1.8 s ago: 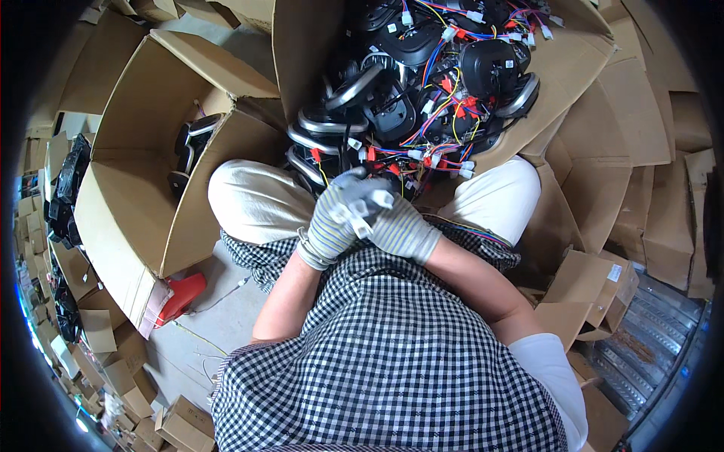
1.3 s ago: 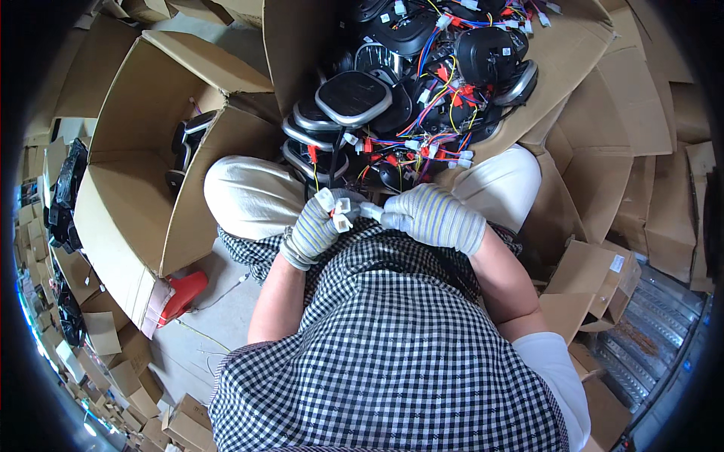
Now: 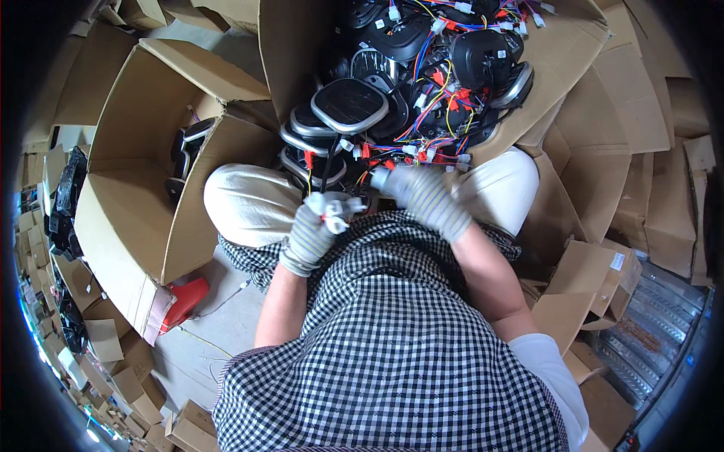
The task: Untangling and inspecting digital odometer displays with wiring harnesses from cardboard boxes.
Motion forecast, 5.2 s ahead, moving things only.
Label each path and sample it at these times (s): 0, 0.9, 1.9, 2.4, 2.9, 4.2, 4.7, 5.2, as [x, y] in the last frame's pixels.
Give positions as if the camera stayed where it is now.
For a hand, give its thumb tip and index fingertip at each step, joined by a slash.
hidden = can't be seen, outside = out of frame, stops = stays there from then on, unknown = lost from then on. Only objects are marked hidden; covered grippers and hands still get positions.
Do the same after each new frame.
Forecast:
test cable with white plug: [354, 206] hidden [361, 226] [361, 235] [361, 237] hidden hidden [329, 174]
left hand: [339, 212]/[343, 203] [335, 204]/[339, 178] [354, 242]/[363, 219] [349, 253]/[347, 240] [349, 255]/[351, 242] [302, 205]/[307, 182] [291, 202]/[290, 167] [301, 189]/[302, 173]
right hand: [389, 176]/[393, 181] [354, 226]/[348, 219] [386, 226]/[384, 227] [385, 236]/[385, 234] [381, 236]/[381, 232] [325, 161]/[336, 158] [346, 201]/[349, 194] [336, 173]/[334, 194]

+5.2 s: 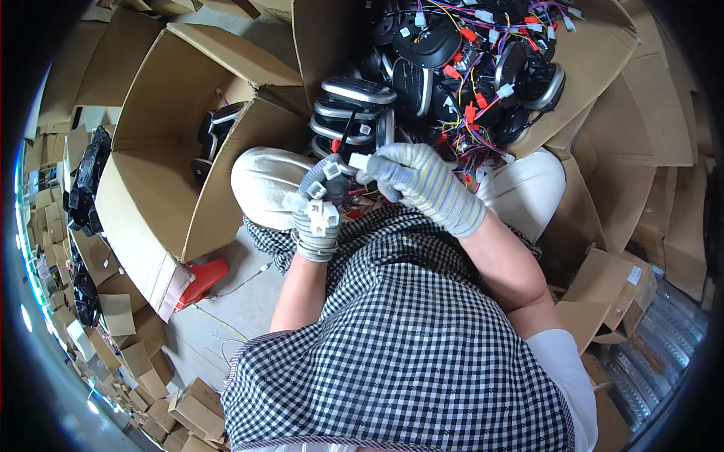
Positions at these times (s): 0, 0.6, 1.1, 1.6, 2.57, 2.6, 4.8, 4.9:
test cable with white plug: [360, 162] [362, 185] [349, 196] [360, 183] hidden hidden [446, 100] [419, 107]
left hand: [330, 175]/[332, 160] [342, 198]/[339, 172] [339, 205]/[344, 191] [338, 189]/[339, 183] [353, 179]/[350, 158] [353, 175]/[350, 150] [380, 190]/[384, 175] [373, 187]/[379, 171]
right hand: [367, 161]/[363, 182] [365, 178]/[357, 193] [348, 194]/[347, 208] [364, 174]/[367, 188] [381, 181]/[379, 175] [388, 183]/[385, 175] [441, 106]/[440, 111] [420, 112]/[423, 114]

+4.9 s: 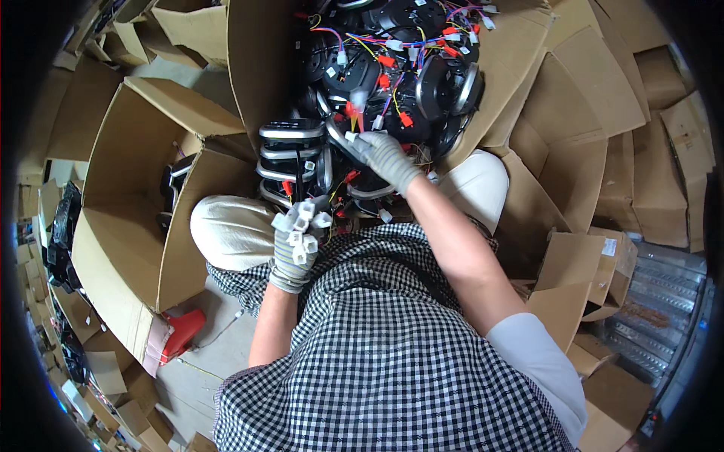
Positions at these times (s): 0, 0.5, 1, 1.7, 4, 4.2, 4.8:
bunch of black odometer displays with wires: [296, 158] [289, 160] [294, 162] [291, 170] [136, 160] [126, 169] [170, 187]
test cable with white plug: [352, 137] [353, 256] [316, 239] [331, 225] [397, 199] [392, 210] [383, 162]
left hand: [317, 220]/[321, 204] [303, 220]/[311, 206] [307, 227]/[309, 214] [310, 230]/[312, 230] unknown
right hand: [353, 141]/[356, 142] [359, 258]/[361, 245] [330, 252]/[337, 243] [340, 236]/[346, 234] [397, 204]/[390, 214] [393, 215]/[389, 224] [384, 172]/[381, 175]

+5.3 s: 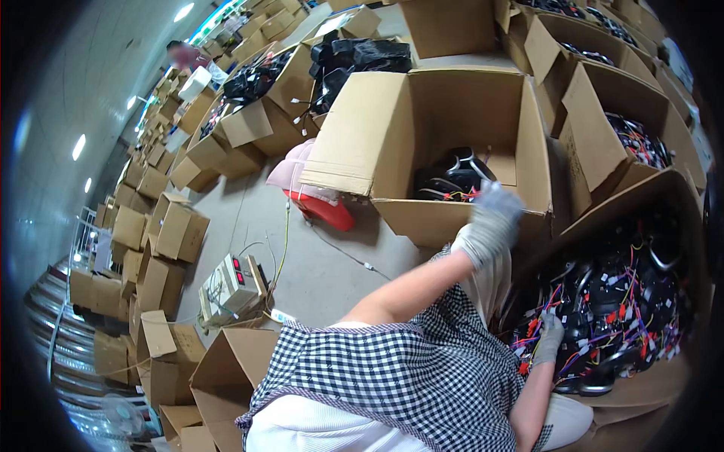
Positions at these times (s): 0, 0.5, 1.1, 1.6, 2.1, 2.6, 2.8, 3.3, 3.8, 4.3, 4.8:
test cable with white plug: [551, 313] [541, 356] [549, 358] [533, 351] [529, 352] [515, 349] [510, 343] [486, 339] [500, 337] [512, 313] [523, 328]
bunch of black odometer displays with wires: hidden hidden [560, 311] [566, 299] [561, 299] [561, 299] [563, 298] [557, 293] [569, 303] [558, 303] [572, 314]
left hand: [514, 219]/[517, 213] [533, 308]/[542, 304] [538, 312]/[534, 313] [512, 348]/[521, 338] [499, 344]/[524, 336] [496, 343]/[518, 337] [495, 343]/[511, 334] [492, 343]/[498, 334] [505, 348]/[512, 336] [531, 292]/[534, 273] [538, 322]/[552, 299]
right hand: [548, 314]/[543, 315] [536, 357]/[531, 354] [546, 364]/[534, 355] [538, 357]/[518, 361] [539, 359]/[513, 367] [522, 351]/[498, 363] [518, 343]/[499, 350] [554, 307]/[554, 296] [615, 305]/[621, 298] [528, 329]/[535, 319] [519, 353]/[518, 342]

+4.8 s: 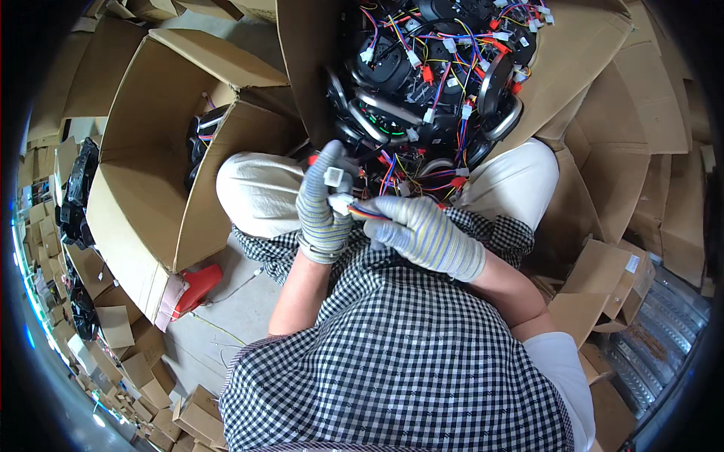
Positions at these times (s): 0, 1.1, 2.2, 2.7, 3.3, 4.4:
test cable with white plug: [343, 205] [374, 207] [348, 229] [373, 222] [407, 167] [394, 220]
bunch of black odometer displays with wires: [373, 124] [370, 139] [375, 135] [379, 126] [367, 124] [346, 126]
left hand: [351, 177]/[335, 144] [357, 213]/[360, 184] [352, 213]/[357, 192] [386, 205]/[399, 175] [361, 184]/[364, 164] [383, 222]/[388, 209]
right hand: [367, 229]/[359, 216] [383, 212]/[389, 217] [390, 58]/[401, 48] [396, 204]/[403, 156] [419, 176]/[416, 182] [338, 101]/[362, 60]

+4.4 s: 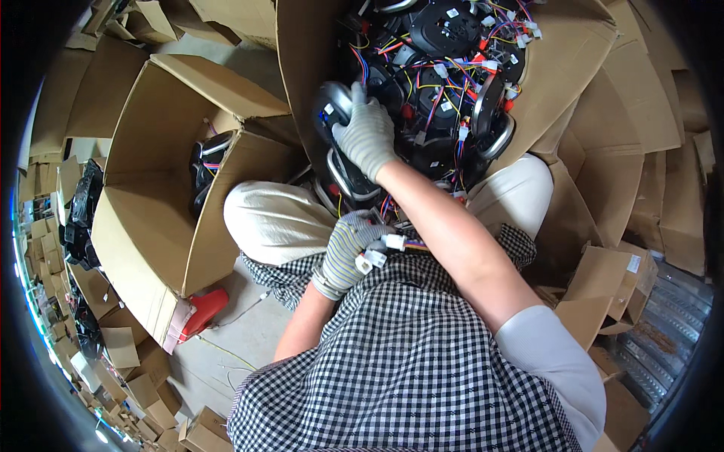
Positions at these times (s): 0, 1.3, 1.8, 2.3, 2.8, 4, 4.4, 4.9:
test cable with white plug: [395, 242] hidden [392, 199] [375, 216] [365, 232] [349, 247] [371, 235] [395, 199]
bunch of black odometer displays with wires: [345, 153] [340, 142] [348, 152] [354, 158] [361, 156] [355, 155] [353, 138] [350, 137]
left hand: [384, 245]/[389, 232] [341, 201]/[340, 174] [348, 201]/[347, 189] [357, 222]/[355, 197] [359, 237]/[360, 227] [341, 219]/[340, 199] [372, 224]/[372, 195] [356, 201]/[362, 190]
right hand: [336, 128]/[357, 87] [369, 193]/[370, 186] [396, 208]/[393, 220] [389, 213]/[379, 233] [368, 232]/[369, 244] [345, 109]/[347, 106] [394, 226]/[380, 217] [402, 200]/[393, 219]

